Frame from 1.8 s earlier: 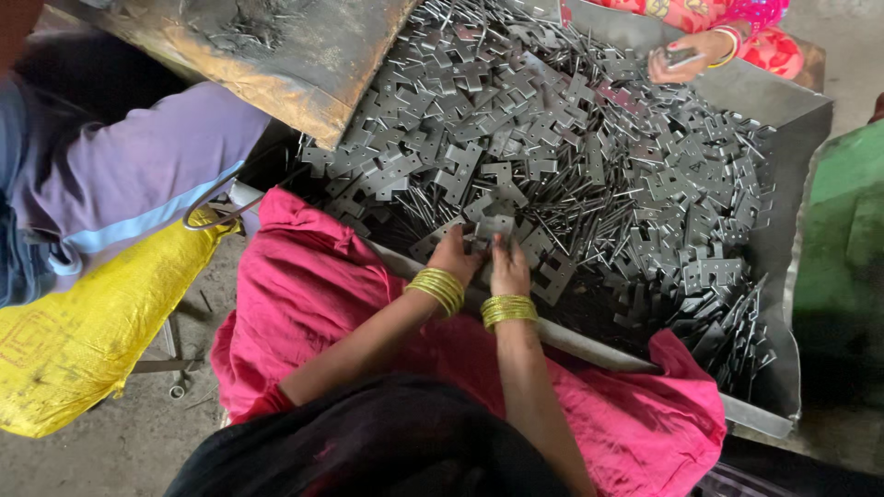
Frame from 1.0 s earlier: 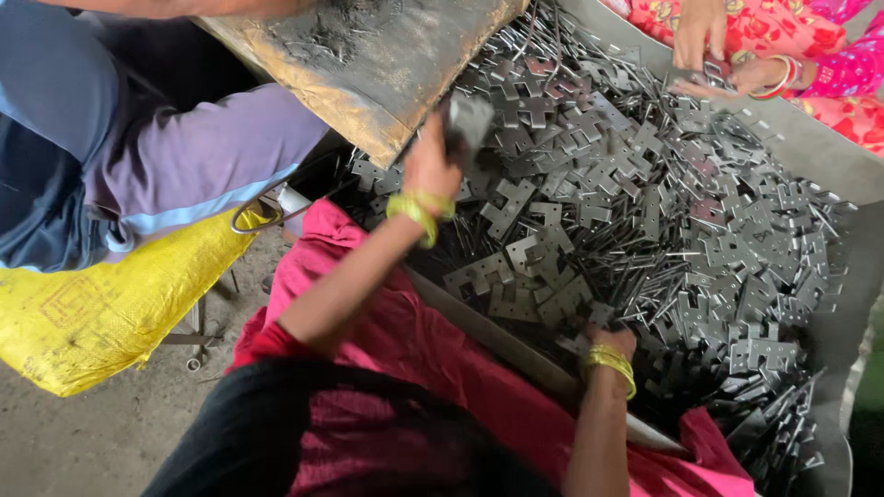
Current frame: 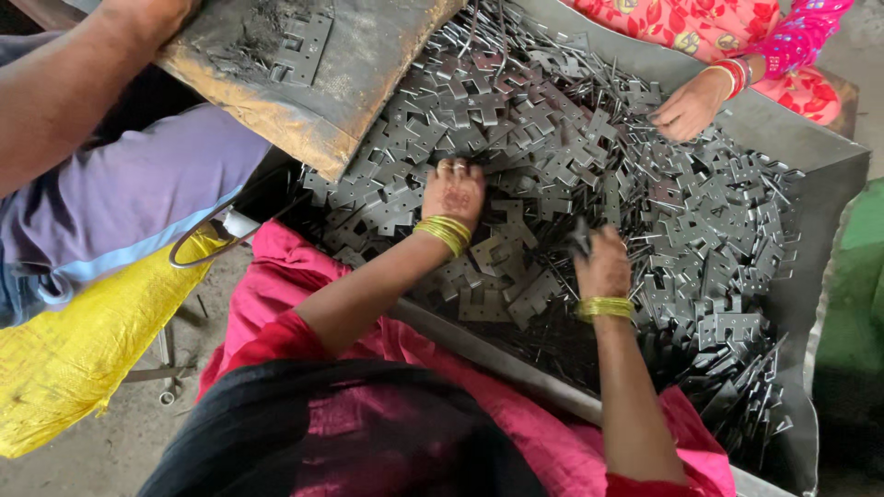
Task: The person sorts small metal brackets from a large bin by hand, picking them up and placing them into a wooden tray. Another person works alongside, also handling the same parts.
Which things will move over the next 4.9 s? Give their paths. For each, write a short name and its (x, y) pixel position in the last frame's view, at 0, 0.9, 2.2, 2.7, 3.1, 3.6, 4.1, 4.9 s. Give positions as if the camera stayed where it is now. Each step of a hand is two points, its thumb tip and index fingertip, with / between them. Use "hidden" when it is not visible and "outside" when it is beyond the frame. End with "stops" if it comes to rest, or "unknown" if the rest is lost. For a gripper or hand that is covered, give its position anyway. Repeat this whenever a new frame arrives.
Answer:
grey metal hinge: (583, 239) (536, 306) (325, 5) (309, 61) (309, 61) (309, 61) (309, 61) hidden
grey metal hinge: hidden hidden (547, 271) (546, 268) (614, 273) (616, 277) (599, 302) (540, 287)
left hand: (471, 190)/(470, 173) (526, 262)/(523, 232) (373, 25)/outside (495, 239)/(489, 229) (452, 247)/(432, 236) (470, 149)/(469, 119) (455, 220)/(474, 201) (453, 225)/(459, 215)
right hand: (572, 246)/(579, 243) (560, 259)/(533, 258) (539, 278)/(562, 287) (536, 267)/(553, 281) (608, 270)/(609, 276) (600, 286)/(625, 284) (619, 290)/(614, 280) (540, 289)/(538, 274)

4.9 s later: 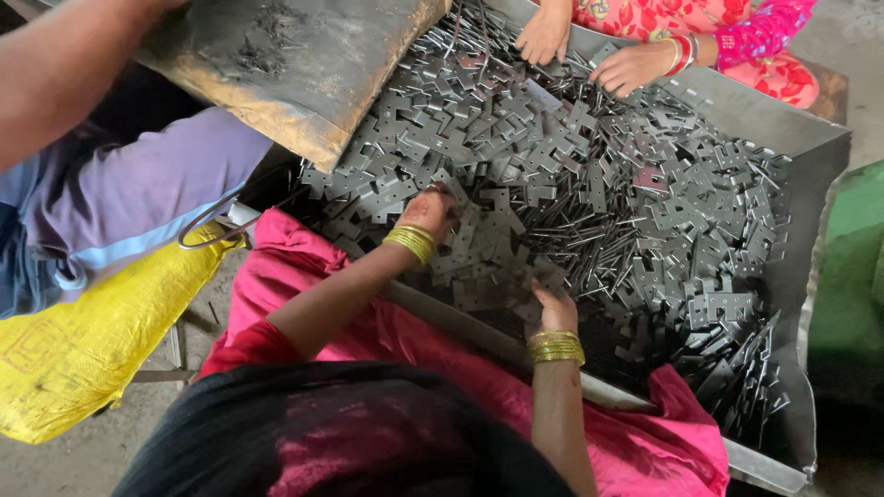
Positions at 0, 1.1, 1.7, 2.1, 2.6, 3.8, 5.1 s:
grey metal hinge: (536, 280) (458, 263) (436, 245) (433, 207) (323, 33) (311, 53) hidden
grey metal hinge: hidden hidden (600, 266) (565, 259) (573, 258) (495, 257) (448, 227)
left hand: (449, 221)/(454, 212) (451, 263)/(456, 249) (432, 243)/(435, 228) (424, 194)/(420, 179) (330, 31)/(298, 17) (475, 264)/(456, 239) (435, 238)/(434, 223)
right hand: (536, 281)/(534, 267) (476, 252)/(475, 248) (590, 250)/(605, 246) (567, 271)/(569, 256) (559, 265)/(573, 258) (491, 251)/(493, 245) (544, 296)/(564, 292)

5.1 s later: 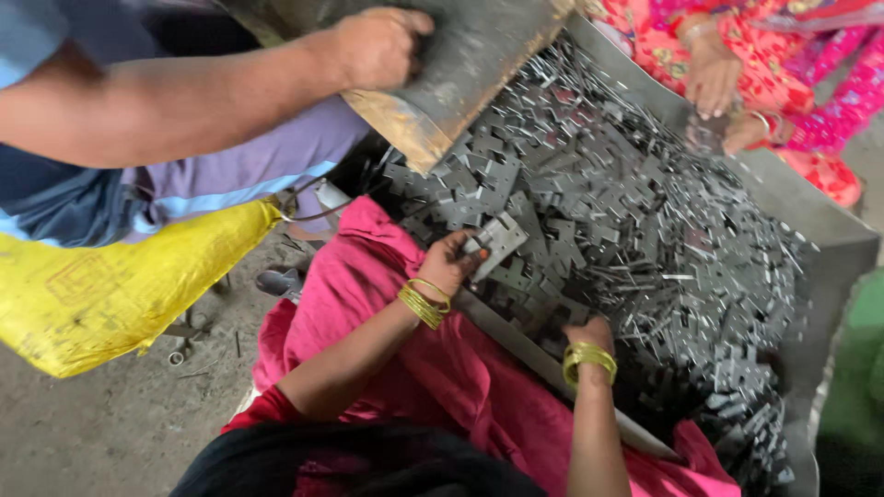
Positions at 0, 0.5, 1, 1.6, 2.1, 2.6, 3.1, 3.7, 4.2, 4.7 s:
grey metal hinge: (497, 244) (427, 37) (410, 52) hidden hidden hidden hidden hidden hidden hidden
grey metal hinge: (573, 315) (610, 327) (611, 288) (598, 333) (535, 296) (477, 246) (445, 51) (444, 67) hidden hidden
grey metal hinge: hidden hidden hidden hidden hidden (548, 293) (539, 298) (557, 306) (630, 298) (555, 318)
left hand: (485, 253)/(486, 238) (426, 41)/(404, 37) (525, 213)/(536, 204) (492, 267)/(501, 252) (523, 288)/(513, 263) (467, 242)/(462, 220) (432, 69)/(416, 18) (525, 322)/(543, 314) (541, 243)/(547, 229) (499, 179)/(495, 174)
right hand: (562, 327)/(581, 327) (625, 311)/(615, 314) (611, 297)/(613, 290) (599, 317)/(597, 306) (553, 290)/(533, 286) (537, 300)/(558, 303) (536, 303)/(552, 297) (574, 302)/(565, 290) (621, 287)/(624, 296) (566, 311)/(565, 297)

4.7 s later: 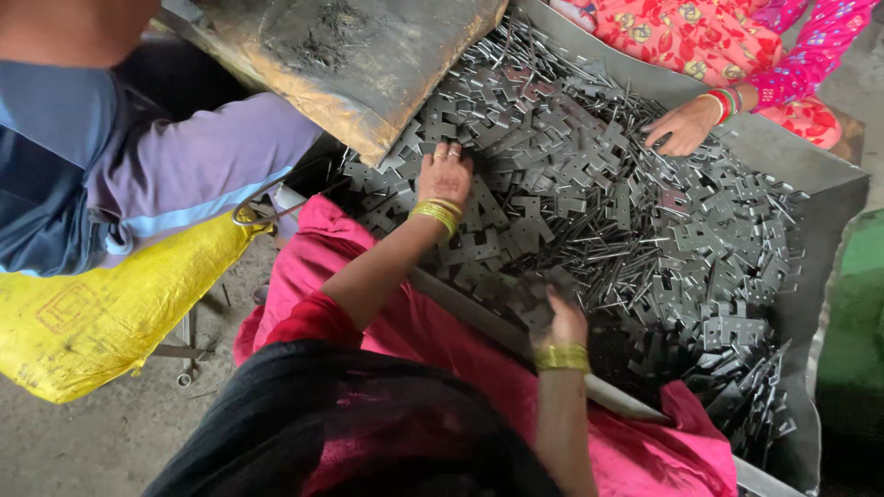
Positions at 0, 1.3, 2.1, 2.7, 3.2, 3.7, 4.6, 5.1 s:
grey metal hinge: (541, 297) (407, 48) hidden hidden hidden hidden hidden hidden
grey metal hinge: hidden (585, 271) (593, 241) (636, 301) (525, 264) (451, 207) (379, 58) (379, 58)
grey metal hinge: hidden hidden hidden hidden hidden hidden (541, 241) (583, 297)
left hand: (468, 165)/(463, 161) (397, 61)/(383, 21) (464, 210)/(475, 195) (468, 241)/(471, 234) (507, 256)/(501, 241) (434, 210)/(435, 192) (469, 242)/(470, 220) (468, 244)/(460, 233)
right hand: (551, 289)/(549, 275) (569, 265)/(577, 262) (582, 250)/(590, 245) (648, 282)/(653, 284) (554, 259)/(535, 255) (524, 231)/(555, 230) (540, 249)/(549, 244) (590, 277)/(587, 271)

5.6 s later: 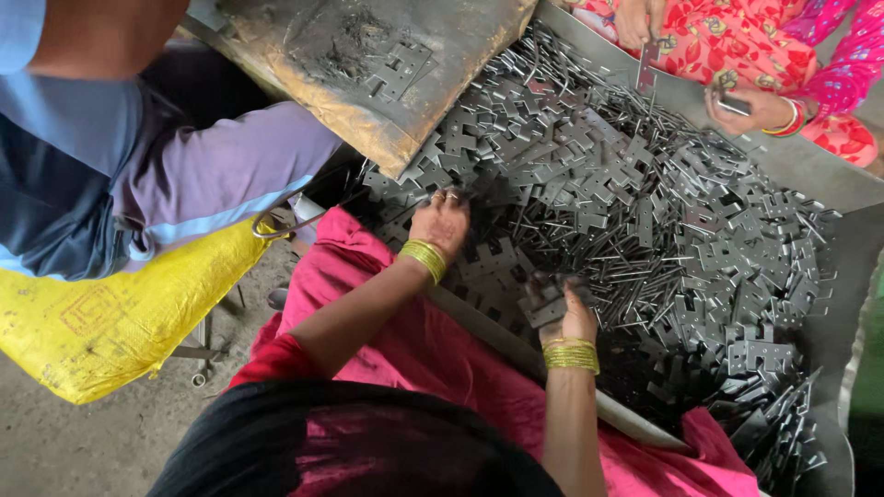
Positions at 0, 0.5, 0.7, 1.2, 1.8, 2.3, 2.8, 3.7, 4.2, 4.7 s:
grey metal hinge: (550, 300) (532, 304) (574, 296) (501, 277) (519, 284) (431, 214) (390, 64) (390, 64) (390, 64) hidden
grey metal hinge: hidden hidden hidden hidden hidden (534, 260) (542, 277) (515, 244) (515, 258) (480, 198)
left hand: (459, 217)/(464, 202) (530, 291)/(557, 293) (571, 292)/(599, 277) (467, 278)/(496, 261) (506, 264)/(521, 249) (425, 217)/(421, 204) (440, 153)/(440, 112) (495, 220)/(489, 200) (505, 221)/(516, 208) (481, 200)/(478, 189)
right hand: (566, 285)/(563, 278) (577, 275)/(544, 265) (600, 278)/(555, 264) (533, 258)/(504, 245) (568, 270)/(521, 248) (526, 262)/(538, 255) (541, 281)/(548, 276) (524, 247)/(520, 244) (557, 271)/(549, 264) (507, 234)/(514, 224)

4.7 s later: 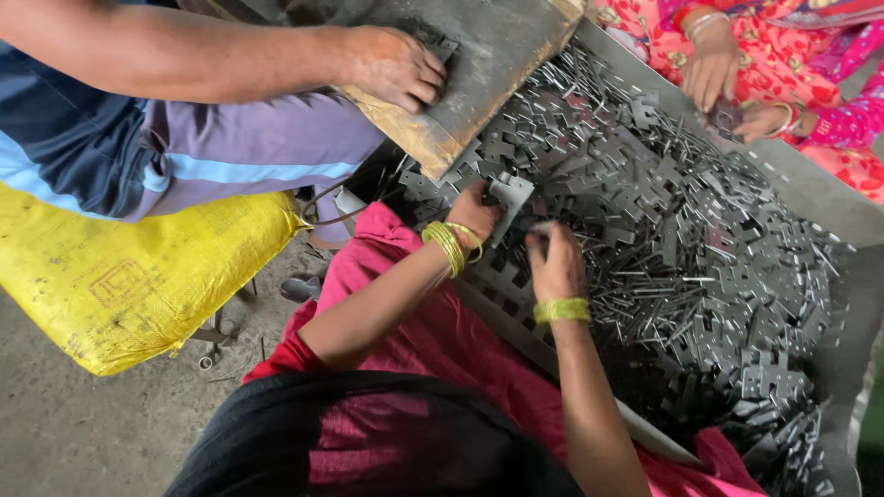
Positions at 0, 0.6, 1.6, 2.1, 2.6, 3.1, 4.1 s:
grey metal hinge: (507, 204) (478, 50) (467, 59) stops
grey metal hinge: (533, 237) (590, 265) (573, 301) (550, 277) (467, 129) (449, 43) (448, 70)
left hand: (506, 207)/(503, 196) (451, 71)/(422, 27) (532, 202)/(535, 192) (545, 275)/(539, 250) (456, 128)/(456, 113) (437, 85)/(416, 42) (484, 251)/(480, 237)
right hand: (530, 242)/(537, 233) (569, 258)/(563, 249) (569, 297)/(573, 289) (565, 274)/(551, 265) (526, 249)/(526, 235) (555, 263)/(550, 243) (553, 283)/(552, 276)

